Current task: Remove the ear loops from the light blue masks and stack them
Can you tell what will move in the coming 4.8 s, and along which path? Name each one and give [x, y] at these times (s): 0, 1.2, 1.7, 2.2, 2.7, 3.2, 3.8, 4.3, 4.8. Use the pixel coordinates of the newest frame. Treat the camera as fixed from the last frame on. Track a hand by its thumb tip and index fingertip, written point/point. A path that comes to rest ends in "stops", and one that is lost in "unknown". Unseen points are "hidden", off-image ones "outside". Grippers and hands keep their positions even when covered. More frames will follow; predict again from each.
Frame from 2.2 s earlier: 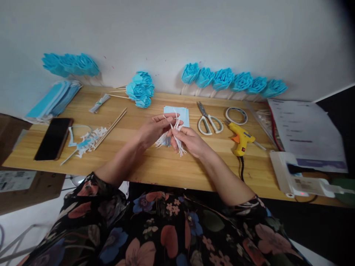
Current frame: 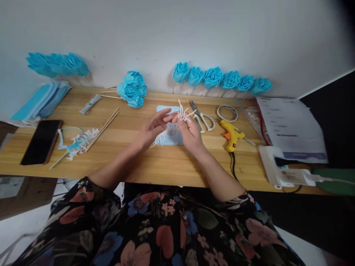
small bunch of white ear loops: [181, 117] [172, 129] [169, 129] [157, 131] [162, 125] [164, 126] [169, 132] [149, 120] [134, 123]
left hand: [169, 123]/[171, 114] [177, 128]/[173, 136] [177, 127]/[173, 134] [168, 116]/[167, 123] [166, 118]/[169, 123] [170, 118]/[168, 126] [178, 130]/[170, 138] [147, 119]/[150, 122] [134, 123]/[136, 126]
right hand: [178, 115]/[171, 124] [180, 110]/[175, 118] [225, 94]/[216, 100] [166, 126]/[166, 128] [175, 116]/[173, 112] [172, 120]/[174, 120] [170, 132]/[164, 128] [156, 116]/[156, 118] [145, 119]/[142, 120]

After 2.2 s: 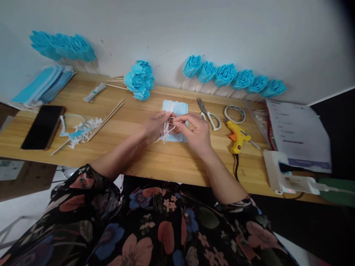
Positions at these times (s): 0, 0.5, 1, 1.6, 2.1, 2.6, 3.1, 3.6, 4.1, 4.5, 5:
small bunch of white ear loops: [166, 126] [171, 120] [174, 121] [179, 128] [158, 114] [139, 116] [141, 117] stops
large bundle of white ear loops: [164, 131] [164, 131] [164, 131] [164, 131] [164, 131] [164, 131] [160, 130] [175, 116] [177, 123] [172, 120] [173, 118]
left hand: [175, 112]/[174, 118] [173, 113]/[176, 119] [177, 114]/[175, 122] [186, 127]/[176, 134] [154, 113]/[156, 116] [139, 116]/[141, 120] [153, 121]/[156, 120] [168, 119]/[171, 117] [173, 124]/[171, 126] [170, 124]/[166, 124] [169, 121]/[167, 118]
right hand: [174, 122]/[173, 124] [184, 112]/[181, 108] [179, 116]/[181, 117] [176, 128]/[171, 124] [163, 111]/[162, 113] [150, 113]/[146, 113] [170, 131]/[161, 124] [183, 119]/[180, 110] [188, 114]/[187, 119] [223, 102]/[210, 104] [186, 117]/[186, 126]

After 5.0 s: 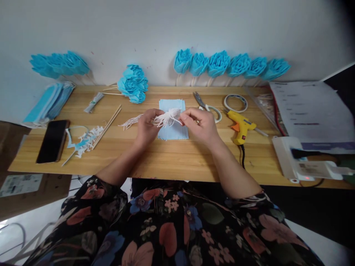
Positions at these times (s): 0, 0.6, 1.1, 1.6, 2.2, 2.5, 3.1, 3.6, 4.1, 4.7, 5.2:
large bundle of white ear loops: [168, 117] [173, 117] [171, 116] [169, 118] [171, 119] [170, 120] [175, 128] [169, 127] [168, 131] stops
small bunch of white ear loops: hidden hidden hidden hidden hidden hidden hidden hidden [170, 121] [173, 115] [171, 116]
left hand: [166, 120]/[164, 117] [170, 121]/[169, 120] [168, 120]/[163, 122] [170, 124]/[168, 125] [170, 116]/[166, 124] [169, 123]/[165, 125] [167, 132]/[169, 130] [166, 123]/[164, 128] [168, 123]/[167, 126] [161, 108]/[165, 107] [170, 120]/[173, 121]
right hand: [180, 114]/[182, 123] [174, 120]/[181, 126] [178, 110]/[177, 115] [176, 120]/[174, 123] [174, 113]/[178, 117] [183, 108]/[186, 111] [186, 103]/[190, 108] [178, 121]/[177, 118] [167, 122]/[163, 110] [172, 116]/[162, 102] [167, 117]/[162, 109]

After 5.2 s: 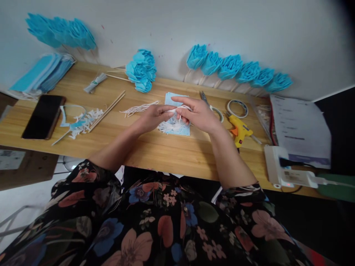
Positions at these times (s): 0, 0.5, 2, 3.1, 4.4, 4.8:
small bunch of white ear loops: [177, 110] [163, 108] [156, 102] [152, 98] [169, 116] [157, 101]
left hand: [176, 114]/[178, 116] [170, 98]/[167, 111] [156, 90]/[163, 89] [150, 86]/[157, 89] [174, 107]/[176, 112] [154, 90]/[161, 86]
right hand: [173, 110]/[169, 101] [185, 100]/[187, 103] [178, 105]/[178, 111] [186, 115]/[185, 117] [186, 100]/[183, 96] [167, 116]/[171, 120]

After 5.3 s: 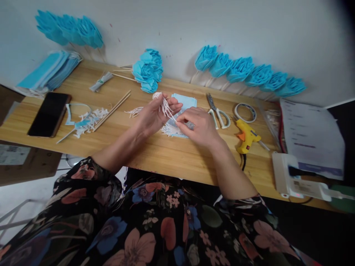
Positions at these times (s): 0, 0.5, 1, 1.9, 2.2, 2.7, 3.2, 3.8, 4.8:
small bunch of white ear loops: [164, 104] [168, 113] [175, 121] [175, 122] [176, 127] [180, 121] [184, 118] [183, 120] [181, 113]
left hand: [162, 91]/[170, 91] [174, 102]/[177, 108] [183, 115]/[182, 122] [183, 114]/[186, 121] [186, 125]/[180, 133] [183, 123]/[176, 132] [182, 114]/[180, 127] [186, 125]/[177, 131] [184, 114]/[182, 121]
right hand: [176, 122]/[178, 127] [186, 122]/[189, 128] [215, 108]/[204, 110] [198, 99]/[197, 104] [188, 110]/[180, 101] [183, 119]/[177, 120] [183, 117]/[183, 119] [182, 116]/[184, 118] [192, 103]/[187, 106]

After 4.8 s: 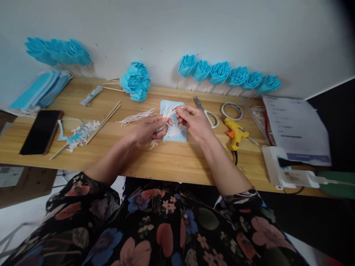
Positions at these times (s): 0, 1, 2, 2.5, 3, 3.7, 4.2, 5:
small bunch of white ear loops: [168, 118] [159, 116] [164, 118] [158, 114] [164, 119] [164, 119] [159, 114] [167, 120]
left hand: [171, 119]/[170, 126] [167, 113]/[168, 120] [169, 114]/[170, 123] [166, 110]/[166, 120] [171, 118]/[169, 129] [169, 116]/[167, 130] [168, 114]/[169, 123] [173, 123]/[170, 131]
right hand: [175, 108]/[174, 111] [171, 113]/[174, 116] [169, 113]/[174, 116] [182, 108]/[184, 113] [168, 114]/[173, 117] [167, 118]/[167, 116] [209, 114]/[205, 118] [173, 112]/[172, 113]

